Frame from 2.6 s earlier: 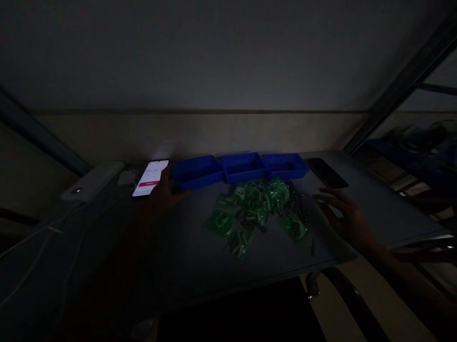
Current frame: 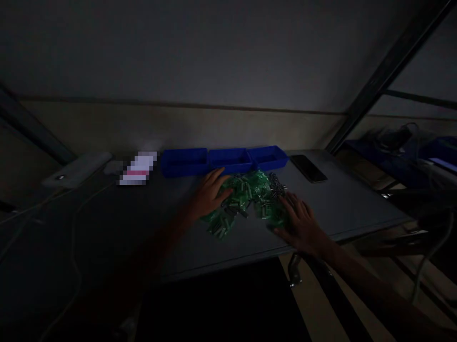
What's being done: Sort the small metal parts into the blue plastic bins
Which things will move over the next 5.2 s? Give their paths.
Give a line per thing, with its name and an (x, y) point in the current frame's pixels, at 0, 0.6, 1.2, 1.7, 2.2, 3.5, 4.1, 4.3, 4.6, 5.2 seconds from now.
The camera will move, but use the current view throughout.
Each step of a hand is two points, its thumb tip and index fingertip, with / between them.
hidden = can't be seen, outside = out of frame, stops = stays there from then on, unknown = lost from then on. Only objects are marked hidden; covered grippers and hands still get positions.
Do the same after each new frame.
pile of green parts bags: (244, 199) (243, 200) (234, 204) (233, 202) (233, 202) (236, 204) (231, 205) stops
left hand: (230, 191)/(231, 179) (241, 211)/(239, 186) (226, 190)/(225, 174) (220, 173)/(212, 161) (213, 167)/(213, 160) (221, 196)/(213, 182) (198, 172)/(199, 162) (207, 171)/(205, 158) (210, 169)/(208, 160) (215, 172)/(211, 159)
right hand: (274, 233)/(278, 199) (250, 186)/(259, 177) (241, 181)/(255, 174) (239, 168)/(249, 155) (236, 167)/(247, 153) (253, 180)/(254, 179) (242, 167)/(247, 158) (231, 171)/(239, 157) (236, 168)/(239, 163) (271, 154)/(268, 152)

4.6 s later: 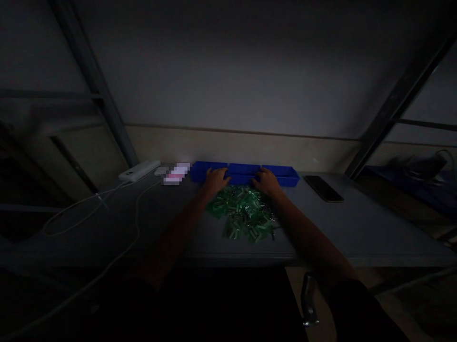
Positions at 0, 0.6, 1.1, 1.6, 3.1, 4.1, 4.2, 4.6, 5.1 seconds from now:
small green bag of metal parts: hidden hidden hidden hidden hidden hidden hidden (227, 183) (240, 173)
left hand: (231, 178)/(230, 170) (234, 180)/(232, 169) (253, 197)/(256, 188) (248, 198)/(249, 189) (234, 189)/(240, 188) (218, 198)/(221, 191) (218, 198)/(221, 192) (225, 182)/(227, 170) (226, 173)/(231, 177)
right hand: (252, 179)/(256, 175) (284, 167)/(282, 167) (266, 183)/(268, 191) (268, 189)/(266, 188) (259, 174)/(265, 170) (234, 183)/(235, 182) (233, 185)/(234, 183) (229, 183)/(230, 183) (244, 181)/(241, 180)

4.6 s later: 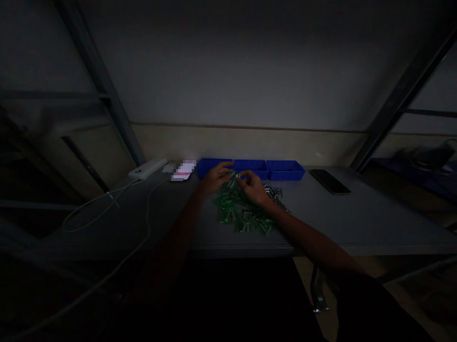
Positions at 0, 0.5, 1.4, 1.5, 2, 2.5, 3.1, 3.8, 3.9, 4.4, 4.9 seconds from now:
small green bag of metal parts: (234, 178) (247, 167) (242, 174) (239, 174) (241, 177) (234, 172) hidden hidden hidden hidden hidden
left hand: (233, 176)/(234, 165) (233, 167)/(238, 172) (234, 170)/(239, 174) (237, 172)/(238, 174) (237, 184)/(242, 185) (232, 168)/(233, 173) (228, 184)/(224, 185) (225, 186)/(219, 187) (225, 187)/(220, 186) (231, 177)/(229, 173) (235, 182)/(238, 179)
right hand: (236, 178)/(237, 177) (252, 175)/(248, 175) (248, 179)/(240, 178) (248, 181)/(239, 179) (243, 175)/(238, 178) (248, 181)/(239, 170) (268, 174)/(262, 167) (253, 181)/(247, 179) (252, 181)/(246, 179) (242, 178)/(239, 173) (246, 176)/(251, 165)

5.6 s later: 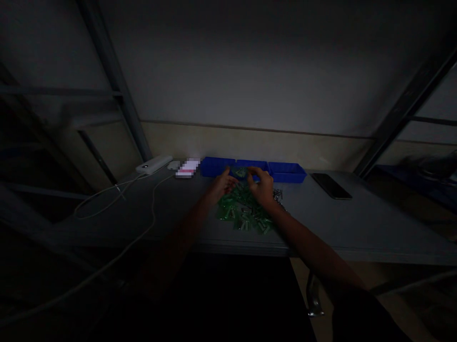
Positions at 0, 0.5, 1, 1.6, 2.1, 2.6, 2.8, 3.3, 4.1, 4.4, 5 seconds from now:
small green bag of metal parts: (240, 173) (239, 174) (242, 173) (227, 163) hidden hidden hidden hidden hidden hidden hidden
small green bag of metal parts: hidden hidden hidden hidden (236, 185) (246, 177) (247, 173) (240, 173) (243, 172) (238, 174) hidden
left hand: (231, 167)/(235, 181) (237, 175)/(236, 174) (232, 168)/(238, 179) (227, 157)/(227, 164) (239, 187)/(235, 182) (241, 179)/(240, 177) (241, 182)/(244, 179) (237, 165)/(239, 174) (238, 175)/(241, 176) (234, 166)/(234, 175) (234, 172)/(231, 177)
right hand: (250, 174)/(246, 170) (244, 175)/(241, 179) (247, 174)/(244, 173) (250, 175)/(247, 172) (251, 174)/(249, 175) (252, 169)/(251, 171) (254, 173)/(258, 163) (249, 179)/(243, 180) (248, 173)/(249, 175) (246, 177)/(244, 179) (250, 177)/(248, 173)

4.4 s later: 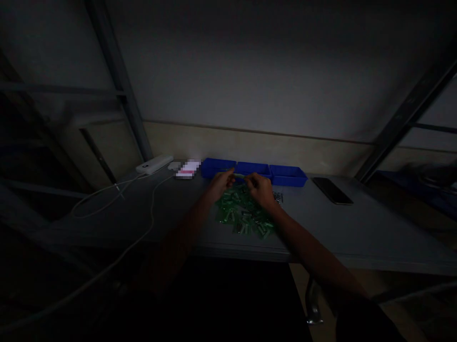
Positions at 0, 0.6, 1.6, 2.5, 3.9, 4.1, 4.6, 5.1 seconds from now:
left hand: (235, 168)/(235, 177) (235, 174)/(231, 179) (238, 173)/(236, 176) (239, 177)/(242, 175) (238, 174)/(238, 175) (238, 173)/(240, 184) (240, 178)/(242, 176) (236, 179)/(242, 178)

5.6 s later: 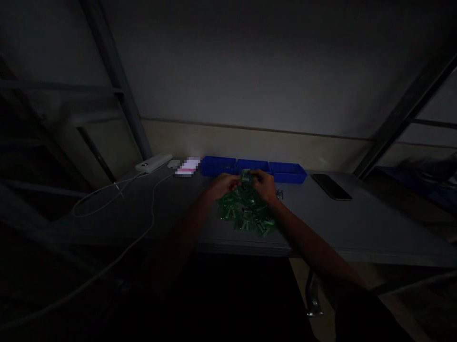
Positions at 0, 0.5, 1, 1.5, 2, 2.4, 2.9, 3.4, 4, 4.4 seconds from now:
small green bag of metal parts: hidden hidden (235, 172) (244, 175) (239, 167) (244, 177) (242, 175) (244, 175) stops
left hand: (241, 177)/(240, 180) (233, 176)/(235, 178) (233, 173)/(235, 175) (238, 170)/(239, 175) (238, 172)/(237, 168) (239, 176)/(243, 174) (237, 165)/(241, 180) (239, 170)/(238, 180) (242, 174)/(240, 176) (245, 174)/(243, 178)

